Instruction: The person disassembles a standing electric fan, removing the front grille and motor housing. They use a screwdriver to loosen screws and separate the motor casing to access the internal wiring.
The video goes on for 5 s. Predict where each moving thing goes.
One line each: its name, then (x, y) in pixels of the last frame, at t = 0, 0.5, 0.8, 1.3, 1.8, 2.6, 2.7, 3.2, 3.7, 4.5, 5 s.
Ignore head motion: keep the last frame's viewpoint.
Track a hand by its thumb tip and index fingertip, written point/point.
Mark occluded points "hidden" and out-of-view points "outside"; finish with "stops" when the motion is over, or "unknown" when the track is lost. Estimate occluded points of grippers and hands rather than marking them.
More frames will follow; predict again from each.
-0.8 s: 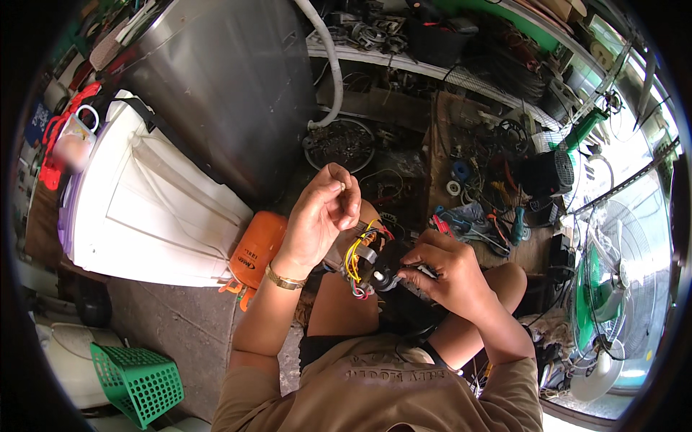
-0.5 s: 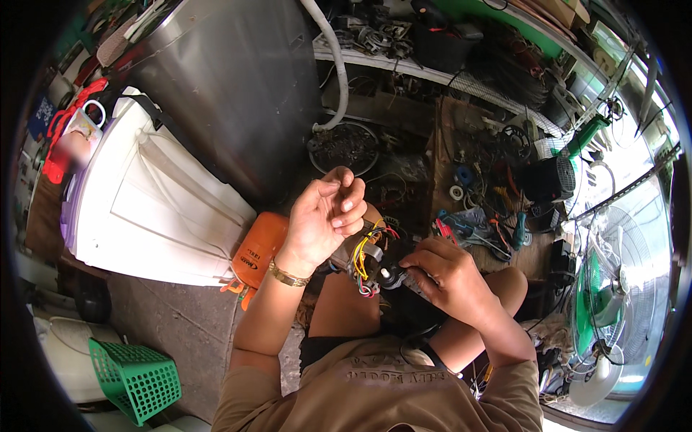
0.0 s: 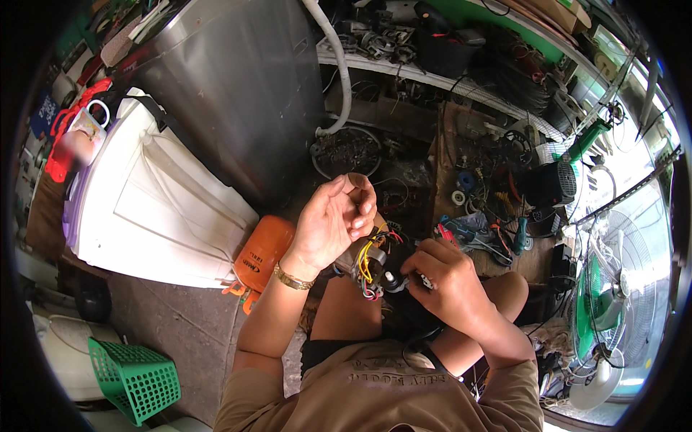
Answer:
round black gearbox cover: (394, 281) (394, 281) (394, 281) (395, 279) (394, 276) (393, 279) (393, 278) (391, 262) (389, 267) (384, 272) (382, 270)
left hand: (338, 175)/(366, 187) (340, 176)/(368, 189) (342, 177)/(370, 191) (354, 185)/(368, 191) (367, 200)/(372, 197) (372, 214)/(371, 209) (369, 215)/(370, 210) (367, 215)/(369, 213) stops
right hand: (414, 278)/(413, 267) (419, 275)/(427, 267) (415, 264)/(416, 253) (392, 274)/(396, 243) (390, 285)/(389, 265) (400, 284)/(394, 269) (400, 279)/(394, 271) (403, 258)/(396, 248) (399, 263)/(392, 253) (397, 268)/(388, 258) (398, 267)/(385, 258)

